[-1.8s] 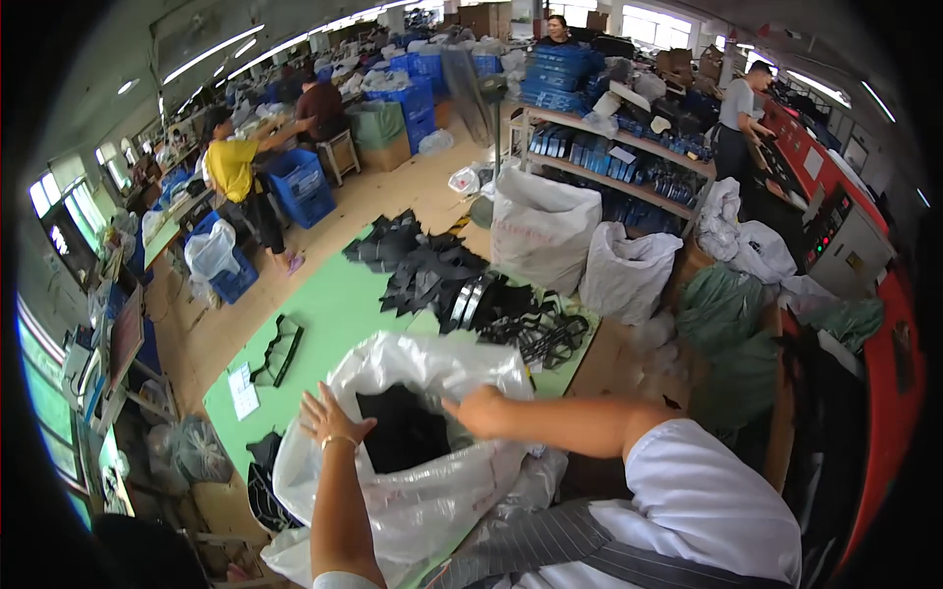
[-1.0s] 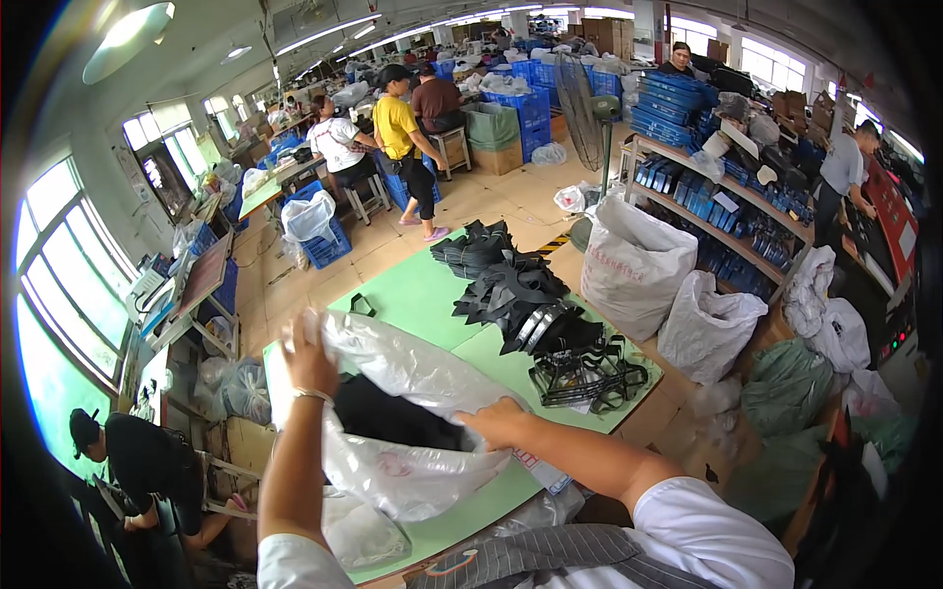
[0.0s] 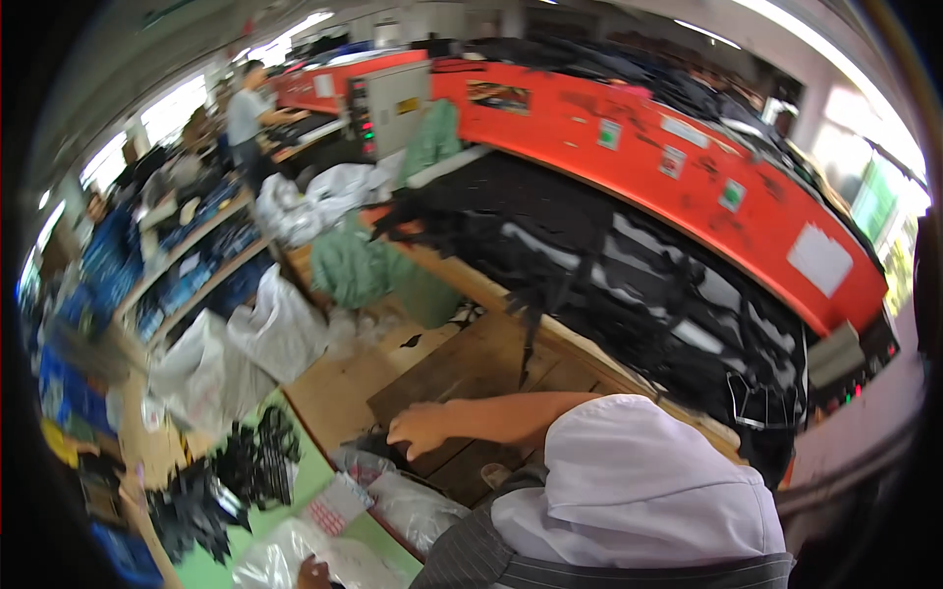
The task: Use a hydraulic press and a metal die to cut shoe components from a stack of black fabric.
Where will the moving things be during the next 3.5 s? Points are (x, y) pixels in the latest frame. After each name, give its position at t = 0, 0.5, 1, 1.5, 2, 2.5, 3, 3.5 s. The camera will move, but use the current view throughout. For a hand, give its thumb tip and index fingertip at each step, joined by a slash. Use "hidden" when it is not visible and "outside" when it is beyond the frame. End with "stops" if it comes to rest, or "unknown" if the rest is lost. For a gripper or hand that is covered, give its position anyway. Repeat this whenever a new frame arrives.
thick stack of black cut pieces: (479, 191) (479, 191) (479, 191) (516, 217) (536, 216) (546, 227) (520, 206) (515, 208)
left hand: (327, 568)/(319, 558) (335, 476)/(328, 465) (414, 296)/(408, 287) (491, 211)/(491, 204) (518, 206)/(521, 200) (529, 211)/(533, 204) (494, 203)/(495, 192) (416, 213)/(427, 210)
right hand: (418, 459)/(394, 442) (547, 224)/(552, 228) (568, 214)/(582, 228) (617, 243)/(619, 247) (631, 245)/(633, 252) (640, 246)/(642, 255) (577, 246)/(586, 230) (519, 247)/(521, 242)

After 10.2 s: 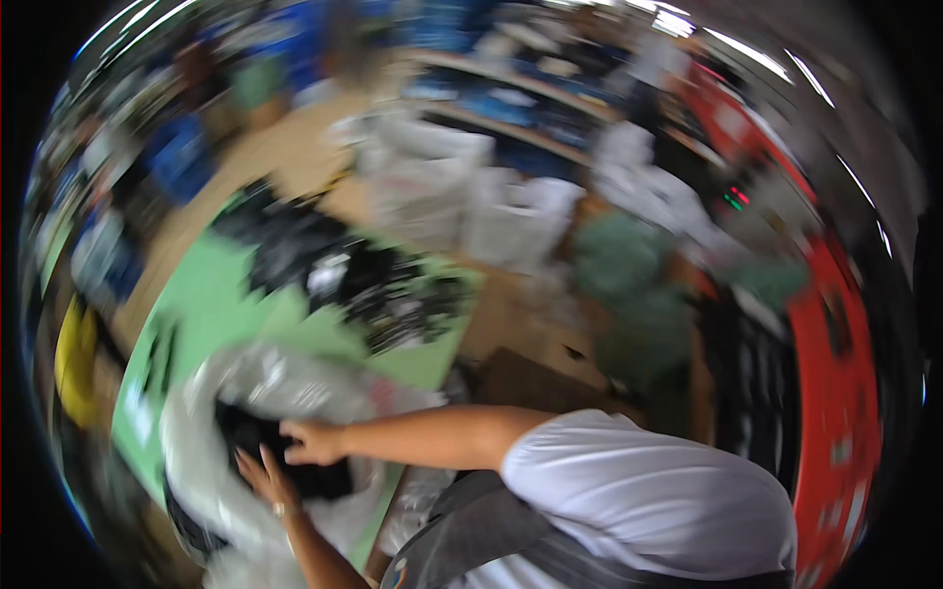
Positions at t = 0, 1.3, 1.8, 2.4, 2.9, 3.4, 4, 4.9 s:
layered black fabric with cut-out scrap edge: hidden (722, 560) (695, 540) (677, 559) (704, 577) (707, 588) (673, 534) (701, 565)
left hand: (264, 451)/(237, 448) (678, 542)/(684, 543) (767, 475)/(759, 469) (765, 483)/(756, 486) (738, 477)/(729, 478) (733, 487)/(738, 489) (731, 486)/(730, 477) (730, 428)/(737, 414)
right hand: (287, 459)/(279, 432) outside outside outside outside outside outside outside

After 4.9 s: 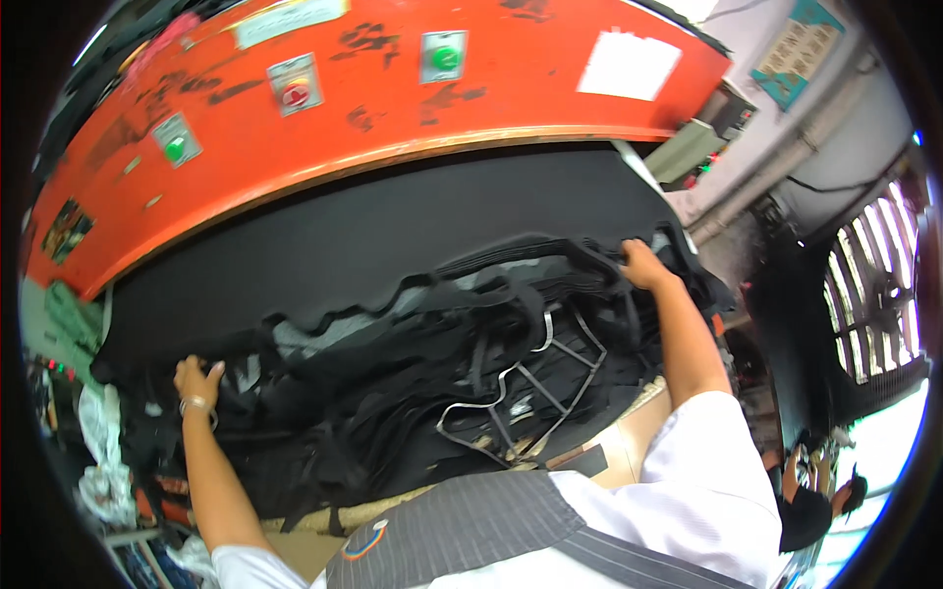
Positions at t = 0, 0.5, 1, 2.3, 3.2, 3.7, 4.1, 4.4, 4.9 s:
scalloped metal cutting die: (530, 390) (530, 390) (530, 390) (530, 390) (530, 390) (527, 384) (542, 383) (442, 330) (314, 309)
layered black fabric with cut-out scrap edge: (405, 287) (392, 303) (419, 275) (392, 299) (366, 297) (320, 323) (288, 325) (270, 318) (254, 268)
left hand: (218, 368)/(201, 362) (214, 501)/(207, 496) (185, 335)/(208, 345) (226, 311)/(229, 335) (258, 347)/(260, 347) (260, 470)/(264, 468) (145, 437)/(143, 437) (148, 390)/(139, 387) (184, 313)/(180, 314)
right hand: (620, 266)/(623, 256) (670, 321)/(658, 327) (621, 221)/(618, 223) (588, 219)/(582, 229) (635, 278)/(646, 268) (556, 414)/(549, 402) (565, 389)/(566, 376) (476, 316)/(506, 334) (229, 266)/(228, 248)

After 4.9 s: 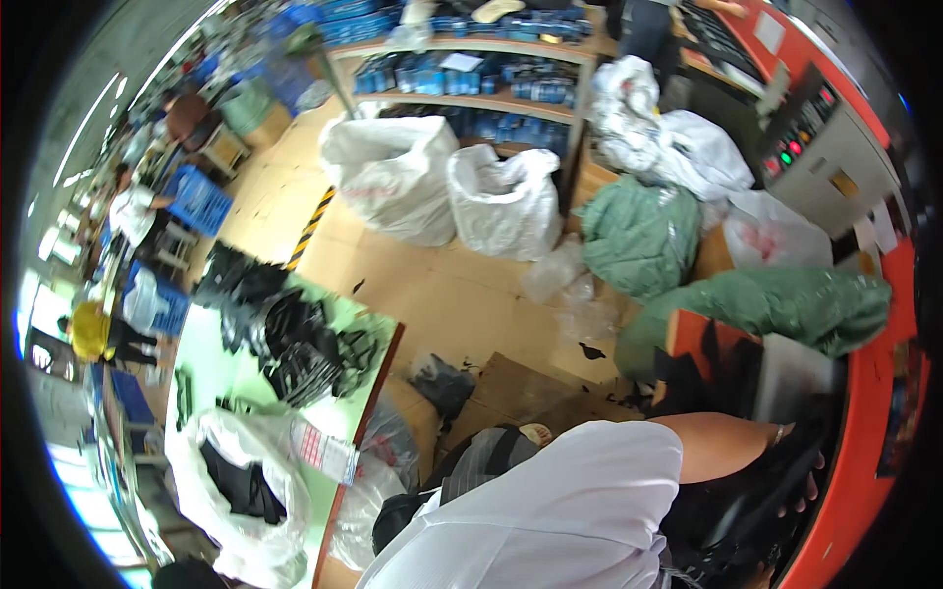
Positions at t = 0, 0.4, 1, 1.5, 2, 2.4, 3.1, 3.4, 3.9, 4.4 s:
scalloped metal cutting die: outside outside (756, 562) stops
layered black fabric with cut-out scrap edge: (744, 493) (752, 439) (710, 555) (691, 582) (690, 551) (694, 541) (649, 570) (651, 563) (675, 588) (666, 577)
left hand: (766, 424)/(767, 411) (776, 307)/(780, 305) (807, 418)/(808, 409) (787, 358)/(784, 326) (814, 394)/(818, 361) (824, 383)/(824, 369) (787, 360)/(788, 350) (785, 344)/(796, 329) (780, 391)/(790, 375) (785, 366)/(758, 343)
right hand: (753, 569)/(763, 564) (742, 527)/(766, 522) outside outside (708, 556)/(695, 551) (723, 549)/(717, 530) (735, 523)/(718, 511) outside outside outside

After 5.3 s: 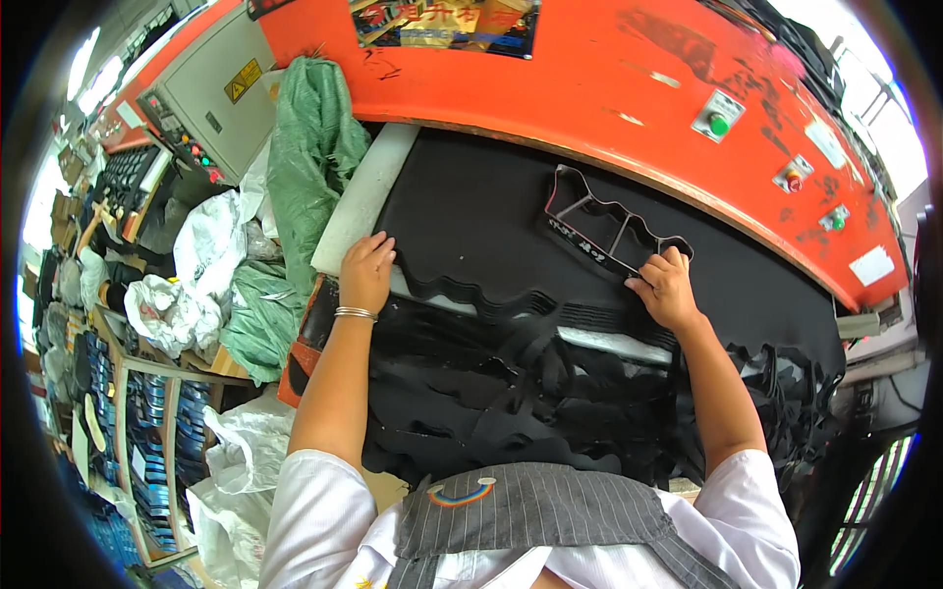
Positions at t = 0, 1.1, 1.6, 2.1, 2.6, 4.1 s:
scalloped metal cutting die: (611, 228) (489, 226) (480, 183) hidden hidden (472, 246)
left hand: (391, 251)/(391, 239) (404, 240)/(400, 234) (413, 182)/(400, 166) (726, 152)/(708, 153) (566, 264)/(546, 271) (415, 242)/(406, 242)
right hand: (625, 282)/(639, 279) (540, 291)/(557, 241) (618, 209)/(653, 159) (849, 206)/(849, 224) (753, 253)/(751, 247) (493, 289)/(501, 285)

